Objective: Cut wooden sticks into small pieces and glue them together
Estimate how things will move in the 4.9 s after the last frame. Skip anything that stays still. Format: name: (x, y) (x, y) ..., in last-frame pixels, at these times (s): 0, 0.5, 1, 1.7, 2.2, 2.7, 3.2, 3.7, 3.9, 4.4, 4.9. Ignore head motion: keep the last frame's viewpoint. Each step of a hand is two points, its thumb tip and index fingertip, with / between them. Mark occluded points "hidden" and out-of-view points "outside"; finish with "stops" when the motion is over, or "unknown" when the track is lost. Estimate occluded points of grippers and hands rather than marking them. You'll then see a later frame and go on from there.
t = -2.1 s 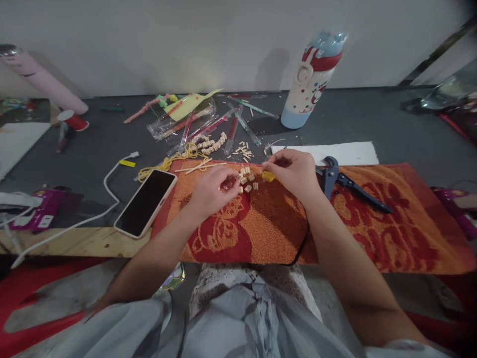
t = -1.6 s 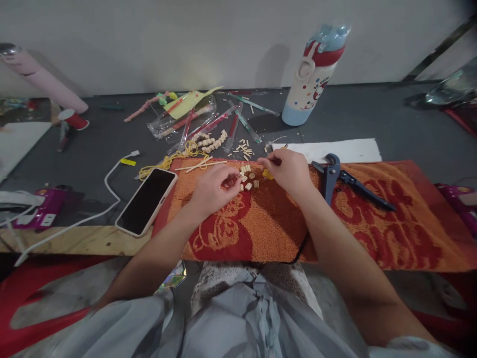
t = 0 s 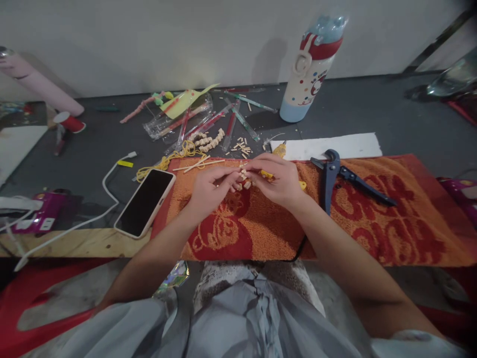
left hand: (240, 174)/(243, 175) (247, 178)/(243, 183) (248, 181)/(241, 186) (244, 177)/(238, 187) (248, 181)/(241, 185) (245, 180)/(241, 185) (245, 176)/(239, 185) (246, 178)/(241, 186) (245, 179)/(242, 185) (247, 179)/(244, 178) (246, 180)/(243, 175)
right hand: (247, 171)/(240, 172) (245, 175)/(237, 175) (245, 177)/(239, 179) (244, 175)/(242, 176) (244, 181)/(239, 178) (242, 181)/(237, 176) (243, 180)/(240, 177) (242, 181)/(242, 177) (243, 181)/(242, 178) (245, 178)/(241, 176) (246, 178)/(242, 175)

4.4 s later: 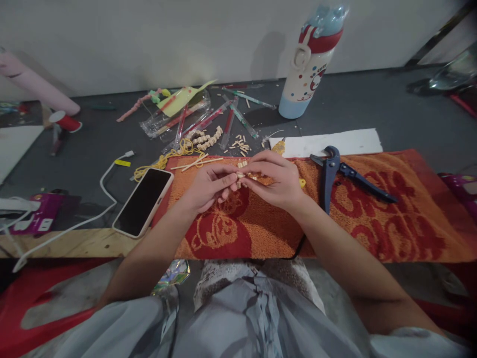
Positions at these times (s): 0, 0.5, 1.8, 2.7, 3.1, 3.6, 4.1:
yellow hot glue gun: (278, 150) (278, 150) (278, 150) (294, 159) (320, 129) (284, 146) (279, 150)
small block of glued wooden sticks: (240, 175) (241, 175) (234, 166) (234, 165) (234, 163) (227, 158) (227, 158)
left hand: (244, 177)/(242, 176) (243, 178)/(241, 174) (238, 168)/(233, 167) (236, 167)/(233, 169) (236, 166)/(234, 164) (231, 160)/(228, 158) (231, 161)/(228, 160)
right hand: (242, 177)/(238, 174) (243, 176)/(240, 173) (263, 161)/(263, 158) (289, 163)/(290, 165) (308, 138)/(308, 144) (274, 163)/(279, 176) (274, 167)/(276, 182)

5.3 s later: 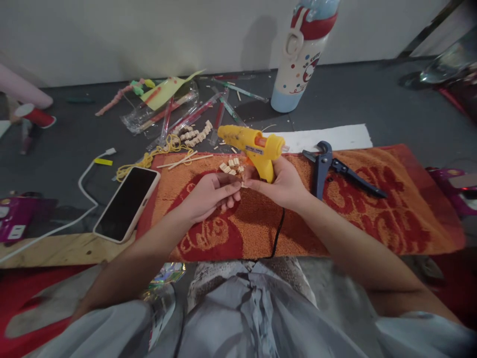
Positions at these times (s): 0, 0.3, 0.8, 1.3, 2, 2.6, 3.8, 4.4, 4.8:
yellow hot glue gun: (256, 148) (259, 146) (279, 135) (295, 126) (274, 136) (263, 153) stops
small block of glued wooden sticks: (243, 184) (243, 183) (216, 157) (186, 138) (211, 154) (216, 155) stops
left hand: (249, 186)/(239, 191) (246, 187)/(238, 190) (217, 160)/(214, 166) (187, 139)/(188, 143) (214, 157)/(206, 161) (218, 160)/(215, 158) (220, 164)/(218, 158) stops

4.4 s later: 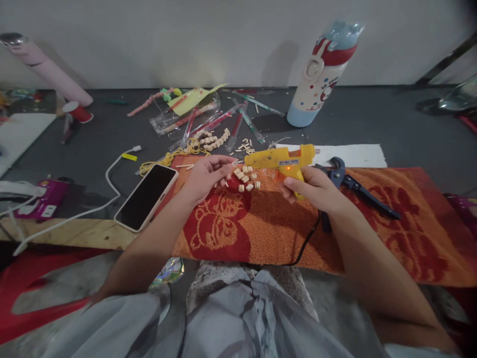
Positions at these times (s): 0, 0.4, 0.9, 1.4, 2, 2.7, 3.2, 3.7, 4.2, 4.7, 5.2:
yellow hot glue gun: (284, 163) (284, 163) (283, 164) (283, 164) (286, 162) (295, 152) (290, 159) (295, 160) stops
small block of glued wooden sticks: (236, 162) (236, 162) (236, 163) (235, 163) (235, 163) (232, 161) (224, 153) (220, 150) (226, 154) (246, 171) (245, 174)
short cut wooden stick piece: (226, 184) (226, 184) (226, 184) (226, 184) (226, 184) (226, 184) (226, 184) (231, 184) (236, 184) (252, 169) (249, 173)
left hand: (238, 168)/(235, 163) (239, 168)/(236, 163) (239, 168)/(236, 163) (239, 169)/(236, 163) (238, 169)/(236, 163) (237, 165)/(233, 161) (227, 158)/(224, 153) (221, 154)/(221, 151) (227, 159)/(228, 155) (244, 175)/(245, 170) (246, 178)/(246, 171)
right hand: (283, 181)/(287, 192) (283, 181)/(286, 191) (282, 182)/(287, 191) (282, 182)/(287, 192) (283, 180)/(288, 190) (304, 159)/(296, 155) (283, 173)/(283, 165) (231, 185)/(230, 185) (234, 189)/(234, 185) (251, 174)/(250, 168) (246, 176)/(243, 171)

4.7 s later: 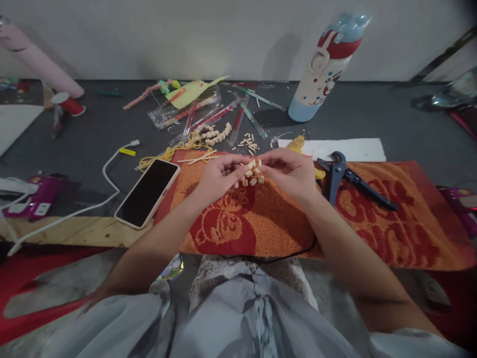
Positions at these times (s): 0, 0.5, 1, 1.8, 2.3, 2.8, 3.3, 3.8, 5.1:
short cut wooden stick piece: (259, 162) (256, 166) (257, 167) (256, 167) (255, 169) (254, 170) (254, 170) (256, 170) (259, 171)
left hand: (250, 168)/(251, 164) (253, 171)/(252, 164) (250, 173)/(251, 165) (255, 172)/(249, 168) (257, 173)/(247, 169) (257, 176)/(246, 171) (257, 176)/(247, 171) (259, 172)/(248, 172) (260, 177)/(250, 169)
right hand: (258, 167)/(257, 161) (253, 169)/(250, 164) (254, 173)/(253, 165) (255, 169)/(253, 167) (252, 171)/(252, 168) (249, 175)/(251, 170) (250, 174)/(253, 170) (255, 170)/(257, 169) (254, 176)/(256, 171)

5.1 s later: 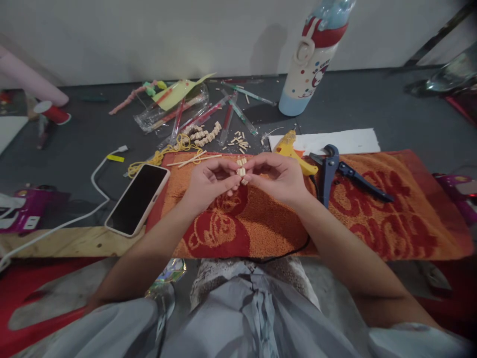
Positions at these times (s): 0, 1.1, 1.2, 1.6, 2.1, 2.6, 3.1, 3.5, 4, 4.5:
short cut wooden stick piece: (244, 172) (245, 169) (245, 168) (249, 165) (257, 154) (249, 166) (247, 168) (245, 169) (259, 187) (258, 188)
left hand: (246, 179)/(238, 171) (245, 177)/(236, 170) (245, 176)/(236, 169) (244, 175)/(237, 170) (238, 167)/(231, 166) (238, 172)/(234, 169) stops
right hand: (239, 178)/(243, 172) (244, 173)/(240, 171) (245, 171)/(242, 169) (248, 167)/(250, 166) (261, 154)/(260, 157) (252, 167)/(254, 167) (244, 166)/(247, 167) (245, 164)/(241, 166) (266, 180)/(259, 182) (265, 188)/(259, 191)

